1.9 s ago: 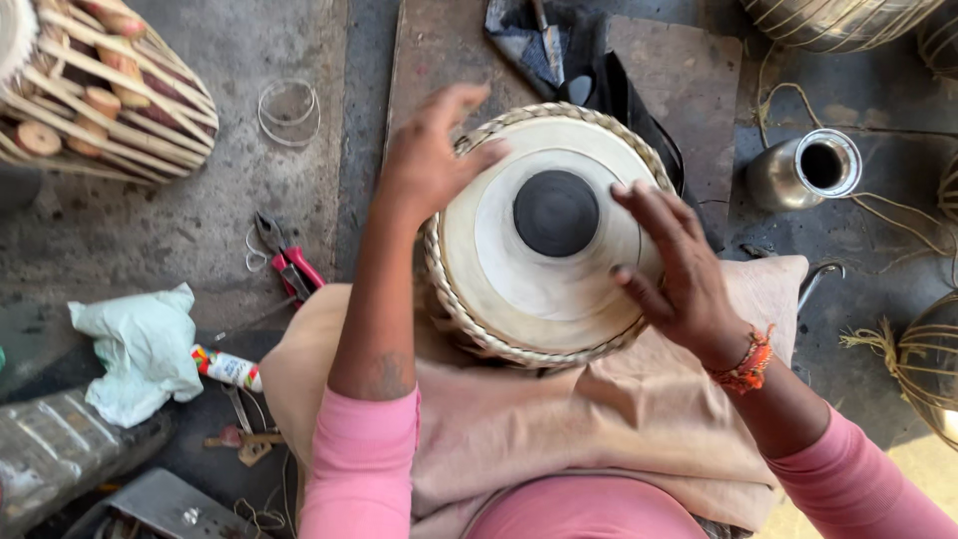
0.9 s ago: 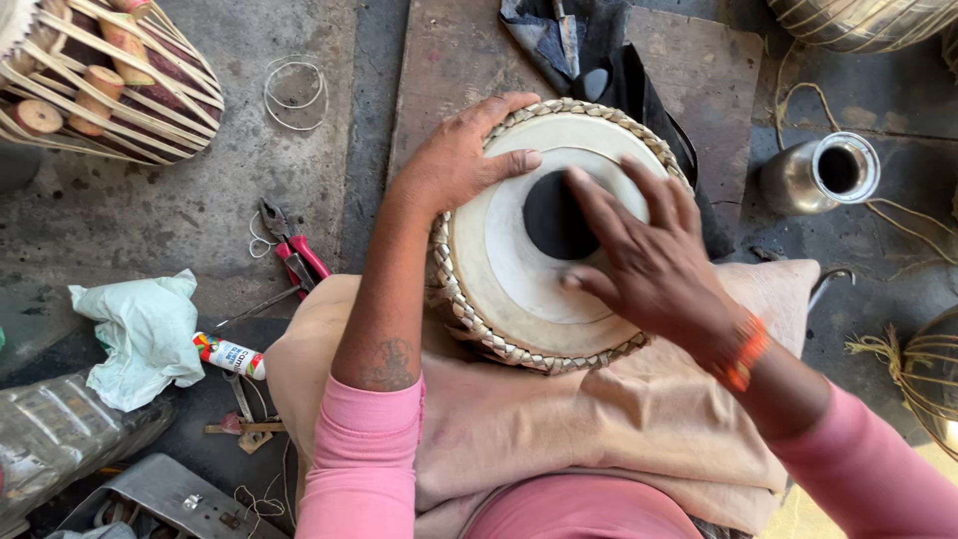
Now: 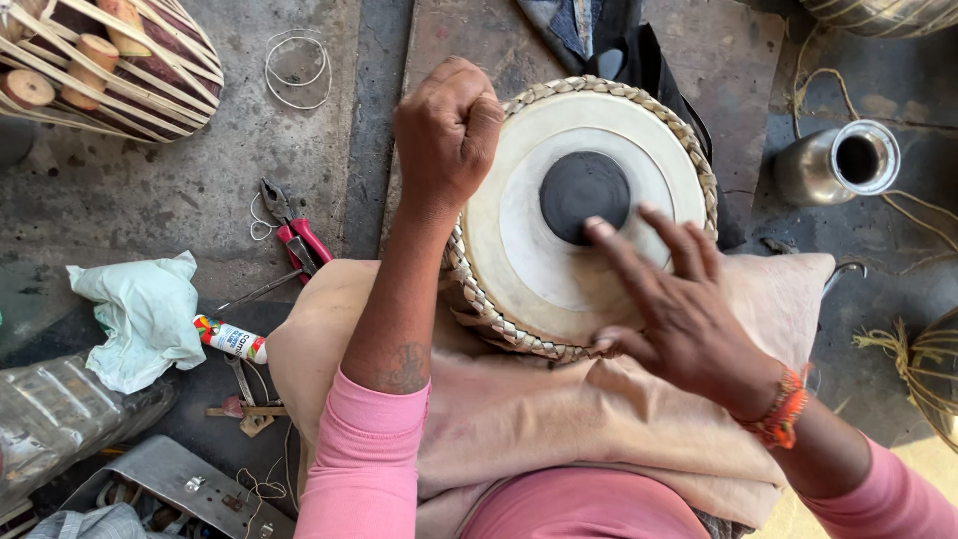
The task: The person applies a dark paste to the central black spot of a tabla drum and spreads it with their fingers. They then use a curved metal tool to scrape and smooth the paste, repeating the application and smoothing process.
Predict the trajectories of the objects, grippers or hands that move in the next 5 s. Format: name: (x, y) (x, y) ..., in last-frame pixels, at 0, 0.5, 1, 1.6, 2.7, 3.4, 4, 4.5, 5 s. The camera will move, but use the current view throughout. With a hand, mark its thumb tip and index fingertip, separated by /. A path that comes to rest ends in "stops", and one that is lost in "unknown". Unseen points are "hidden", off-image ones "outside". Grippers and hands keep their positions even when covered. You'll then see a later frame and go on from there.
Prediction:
tabla drum with cream head, black spot and braided rim: (578, 219) (579, 219) (582, 218) (579, 219) (577, 218) (597, 209) stops
left hand: (480, 90)/(482, 110) (489, 82)/(477, 106) (480, 82)/(457, 121) (516, 89)/(495, 25) (535, 107)/(539, 68) (546, 122)/(541, 68) (549, 122)/(548, 69) stops
right hand: (592, 340)/(601, 221) (605, 306)/(624, 194) (588, 274)/(605, 165) (561, 337)/(562, 221) (566, 292)/(616, 188) (590, 337)/(595, 222) (596, 339)/(624, 216) (546, 335)/(557, 218) (595, 353)/(624, 231)

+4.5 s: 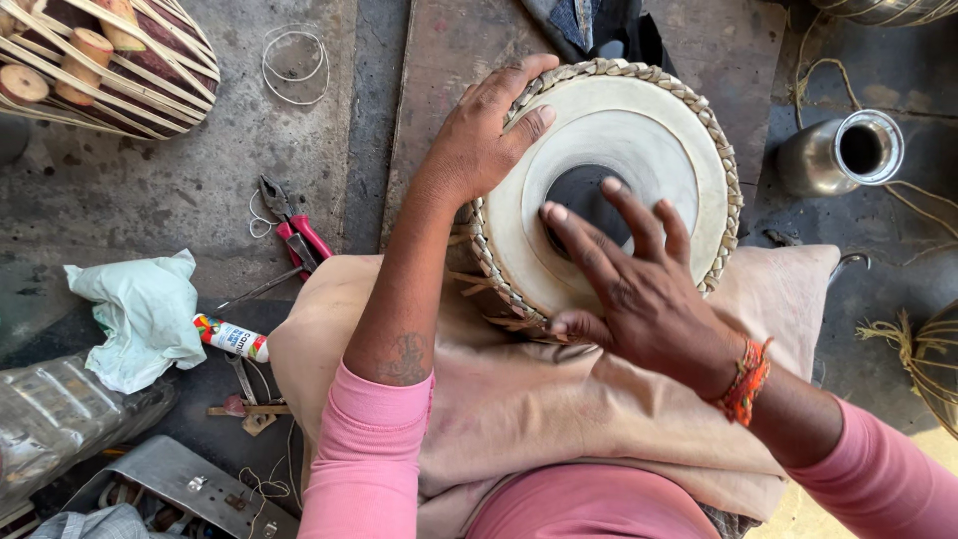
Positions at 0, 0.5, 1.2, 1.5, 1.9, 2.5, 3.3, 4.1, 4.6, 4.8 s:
left hand: (551, 114)/(547, 58) (555, 115)/(550, 60) (555, 115)/(550, 58) (553, 116)/(549, 61) (551, 112)/(548, 57) (545, 128)/(526, 48) (549, 126)/(528, 52) (554, 131)/(531, 52) (550, 126)/(526, 47) (539, 131)/(502, 64)
right hand: (548, 327)/(558, 209) (599, 344)/(626, 221) (543, 334)/(564, 212) (544, 311)/(576, 185) (565, 319)/(610, 207) (607, 319)/(620, 209) (598, 373)/(612, 246) (554, 315)/(588, 196) (577, 308)/(632, 201) (573, 299)/(614, 212)

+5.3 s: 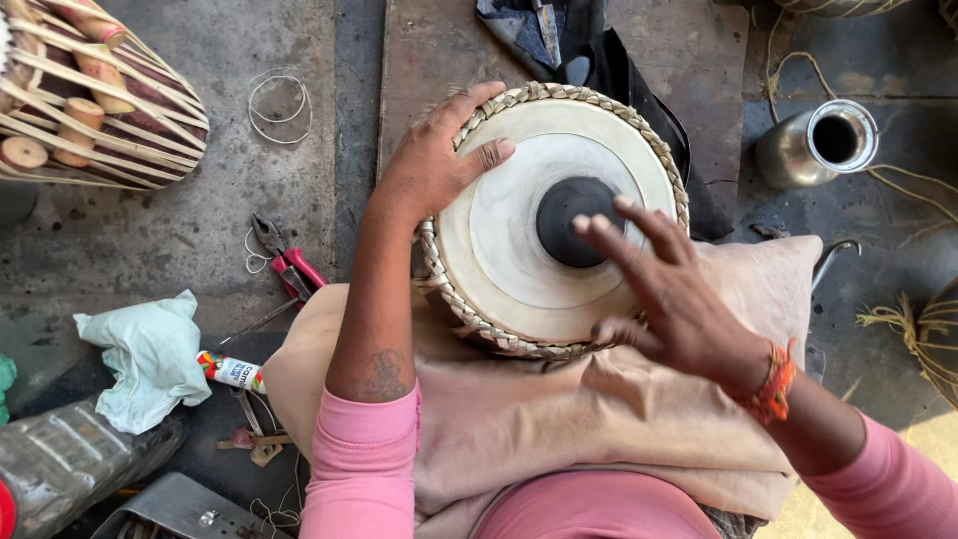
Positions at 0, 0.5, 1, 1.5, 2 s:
left hand: (516, 151)/(495, 84) (518, 155)/(496, 88) (516, 159)/(493, 90) (482, 137)/(440, 114) (517, 159)/(499, 95)
right hand: (593, 334)/(590, 220) (540, 327)/(556, 215) (553, 295)/(592, 184) (599, 256)/(631, 170) (538, 309)/(542, 199)

